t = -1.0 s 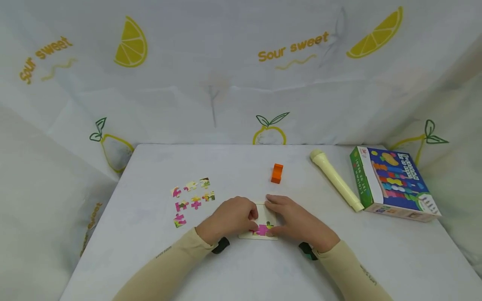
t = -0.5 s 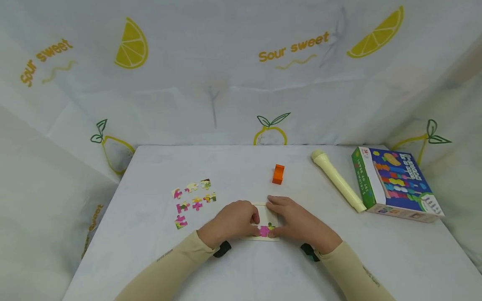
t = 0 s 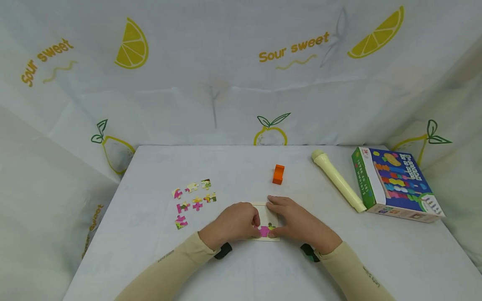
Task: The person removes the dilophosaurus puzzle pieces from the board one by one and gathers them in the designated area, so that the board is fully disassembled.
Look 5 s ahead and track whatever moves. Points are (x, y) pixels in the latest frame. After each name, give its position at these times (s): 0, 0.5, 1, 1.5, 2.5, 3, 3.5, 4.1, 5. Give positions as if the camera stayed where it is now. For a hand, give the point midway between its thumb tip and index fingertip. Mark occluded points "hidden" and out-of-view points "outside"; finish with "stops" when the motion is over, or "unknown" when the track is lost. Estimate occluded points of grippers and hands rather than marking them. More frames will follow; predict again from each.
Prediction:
pink jigsaw puzzle piece: (264, 232) (264, 231) (263, 231) (257, 227) (193, 219) stops
left hand: (263, 233) (263, 232) (265, 231) (259, 225) (199, 216) (204, 209) (265, 220) (277, 231) (275, 226)

